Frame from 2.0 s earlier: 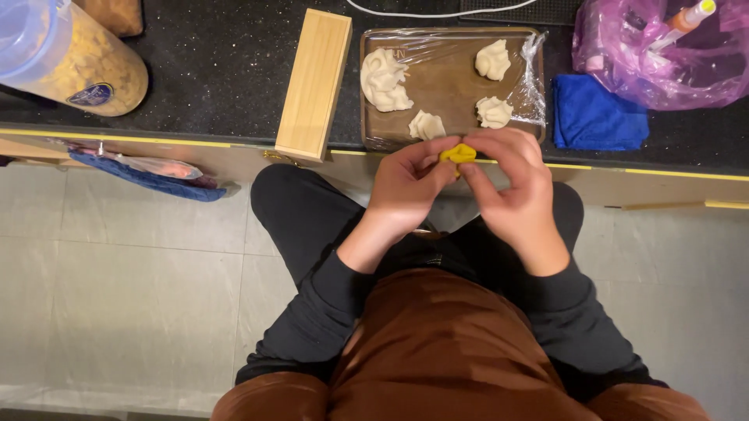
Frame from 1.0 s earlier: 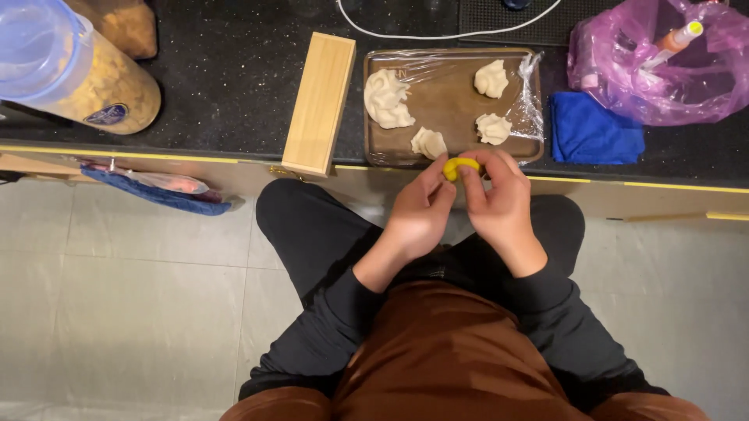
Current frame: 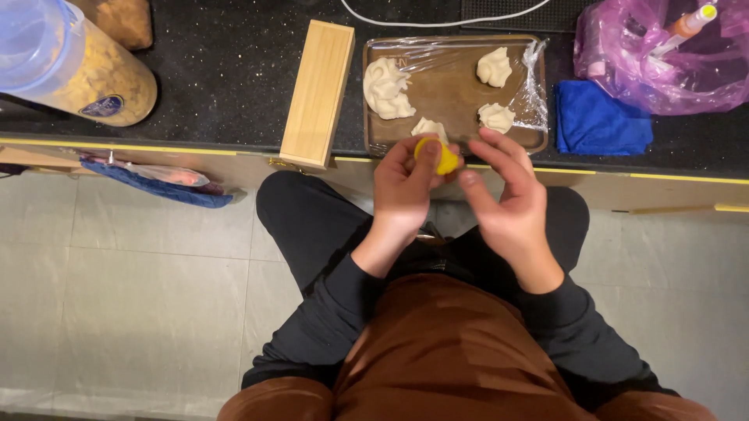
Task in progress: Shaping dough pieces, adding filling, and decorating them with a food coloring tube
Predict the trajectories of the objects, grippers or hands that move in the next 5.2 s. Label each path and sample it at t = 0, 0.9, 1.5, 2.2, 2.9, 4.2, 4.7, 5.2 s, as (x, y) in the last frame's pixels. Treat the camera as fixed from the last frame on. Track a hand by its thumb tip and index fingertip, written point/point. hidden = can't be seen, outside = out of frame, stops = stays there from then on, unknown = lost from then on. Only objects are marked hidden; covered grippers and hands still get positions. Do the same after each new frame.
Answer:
yellow dough ball: (438, 156) (490, 158) (455, 159) (457, 159) (479, 176) hidden (441, 209) hidden
left hand: (431, 144)/(436, 136) (466, 175)/(474, 146) (447, 148)/(455, 144) (444, 157)/(462, 161) (471, 169)/(479, 159) (412, 155)/(460, 139) (415, 149)/(482, 132) (400, 206)/(392, 121)
right hand: (462, 174)/(477, 143) (467, 172)/(497, 133) (491, 175)/(506, 145) (482, 187)/(505, 137) (477, 185)/(490, 123) (423, 160)/(416, 104) (434, 200)/(403, 147) (396, 202)/(363, 139)

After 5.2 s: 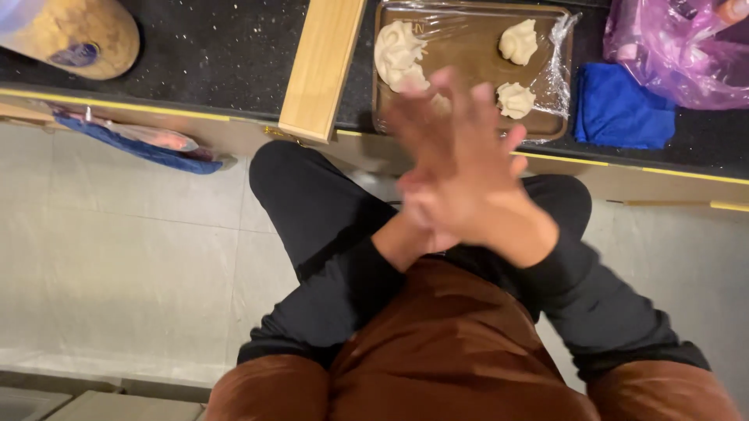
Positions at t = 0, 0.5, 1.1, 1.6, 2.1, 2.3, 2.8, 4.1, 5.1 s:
red food coloring bottle: hidden hidden hidden hidden hidden hidden hidden outside (680, 123)
left hand: (417, 191)/(411, 94) (383, 117)/(437, 94) (381, 134)/(401, 106) (411, 152)/(416, 128) (438, 178)/(448, 166) (432, 171)/(443, 167) (425, 176)/(432, 169) (425, 182)/(432, 178) (433, 186)/(437, 182)
right hand: (410, 184)/(380, 112) (426, 206)/(410, 167) (481, 52)/(452, 19) (572, 48)/(552, 75) (647, 176)/(641, 198) outside/(728, 87) (654, 50)/(676, 35) outside (745, 99)/(707, 70)

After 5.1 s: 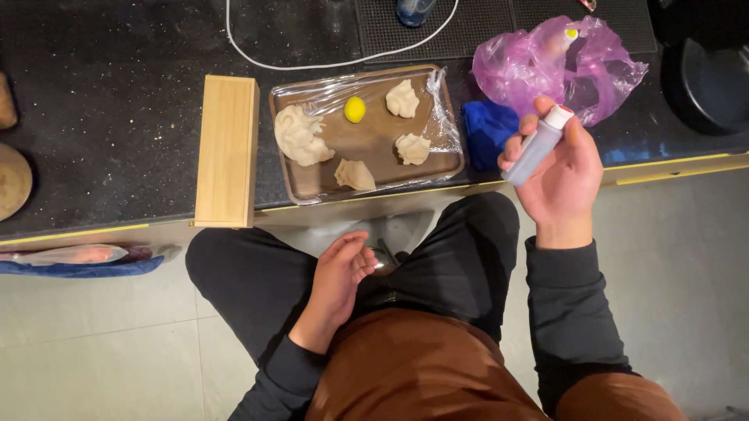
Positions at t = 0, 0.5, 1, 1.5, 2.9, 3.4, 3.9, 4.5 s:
red food coloring bottle: (537, 146) (510, 147) (509, 154) (506, 175) (463, 194) (520, 161) (527, 174) (533, 180)
left hand: (361, 240)/(365, 234) (361, 241)/(366, 235) (361, 241)/(367, 235) (362, 241)/(367, 235) (460, 229)/(438, 196) (436, 135)/(426, 110) (420, 121)/(401, 97) (418, 95)/(403, 97)
right hand: (574, 120)/(540, 102) (545, 123)/(526, 112) (539, 115)/(533, 126) (524, 141)/(501, 129) (506, 152)/(455, 156) (474, 156)/(481, 152) (491, 171)/(499, 168) (492, 177)/(499, 171)

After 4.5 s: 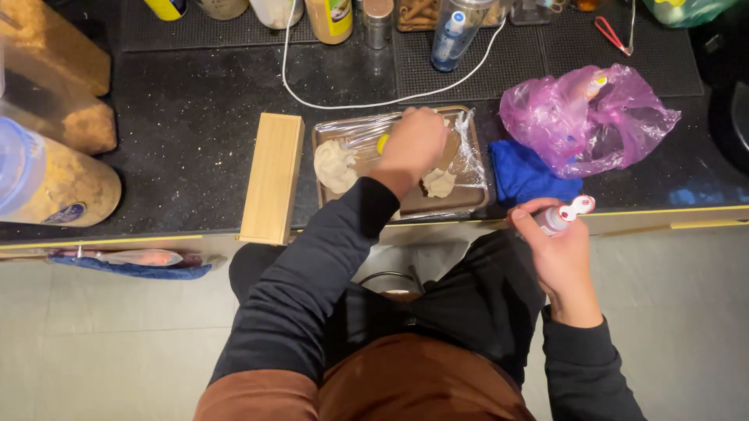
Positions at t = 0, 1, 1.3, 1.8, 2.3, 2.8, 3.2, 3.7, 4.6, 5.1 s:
red food coloring bottle: (555, 219) (543, 212) (539, 192) (485, 166) (463, 175) (460, 177) (474, 173) (542, 168) (561, 87) (554, 108)
small white dough piece: hidden (447, 144) (443, 141) (444, 178) (441, 189) (444, 191) (443, 188) (446, 194) (427, 189) (425, 187)
left hand: (448, 131)/(434, 133) (446, 145)/(444, 123) (440, 144)/(439, 122) (437, 178)/(443, 176) (436, 192)/(439, 189) (434, 187)/(446, 181) (433, 189)/(443, 183) (442, 202)/(434, 202) (424, 207)/(424, 180) (422, 204)/(420, 179)
right hand: (513, 213)/(521, 208) (513, 216)/(531, 209) (518, 201)/(537, 183) (500, 171)/(483, 145) (489, 163)/(466, 151) (488, 165)/(465, 155) (490, 177)/(476, 155) (533, 165)/(566, 125) (545, 97)/(553, 79) (558, 115)/(559, 81)

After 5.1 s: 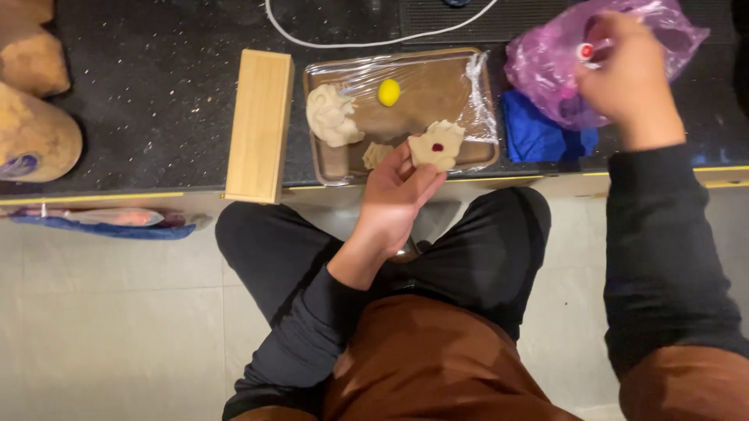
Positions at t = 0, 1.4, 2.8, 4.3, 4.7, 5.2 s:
small white dough piece: (435, 146) (422, 181) (423, 198) (431, 182) (428, 182) (423, 182)
left hand: (430, 166)/(428, 137) (419, 194)/(409, 162) (419, 204)/(402, 170) (423, 198)/(418, 165) (408, 180)/(409, 165) (425, 194)/(413, 166)
right hand: (582, 65)/(588, 24) (439, 208)/(439, 170) (431, 203)/(436, 187) (438, 181)/(437, 164) (453, 189)/(443, 172) (443, 194)/(436, 167)

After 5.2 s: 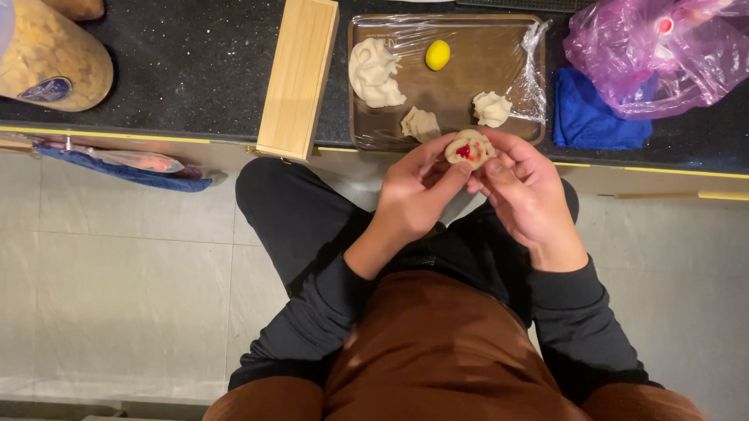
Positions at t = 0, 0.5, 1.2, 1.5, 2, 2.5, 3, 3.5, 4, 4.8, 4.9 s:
small white dough piece: (468, 150) (470, 156) (460, 149) (466, 151) (449, 146) (466, 159) (449, 159) (463, 155) (441, 161) (466, 152) (461, 150)
left hand: (470, 162)/(459, 132) (467, 167)/(460, 143) (454, 165)/(442, 130) (454, 170)/(450, 141) (457, 160)/(447, 126) (473, 174)/(458, 139) (450, 156)/(444, 134) (473, 188)/(455, 137) (450, 163)/(441, 134) (477, 166)/(464, 133) (463, 157)/(454, 132)
right hand: (489, 165)/(482, 137) (485, 157)/(475, 145) (483, 157)/(476, 133) (475, 159)/(484, 141) (495, 159)/(493, 126) (475, 163)/(477, 146) (475, 172)/(479, 141) (472, 155)/(479, 138) (476, 177)/(479, 133) (484, 155)/(486, 134) (478, 154)/(484, 134)

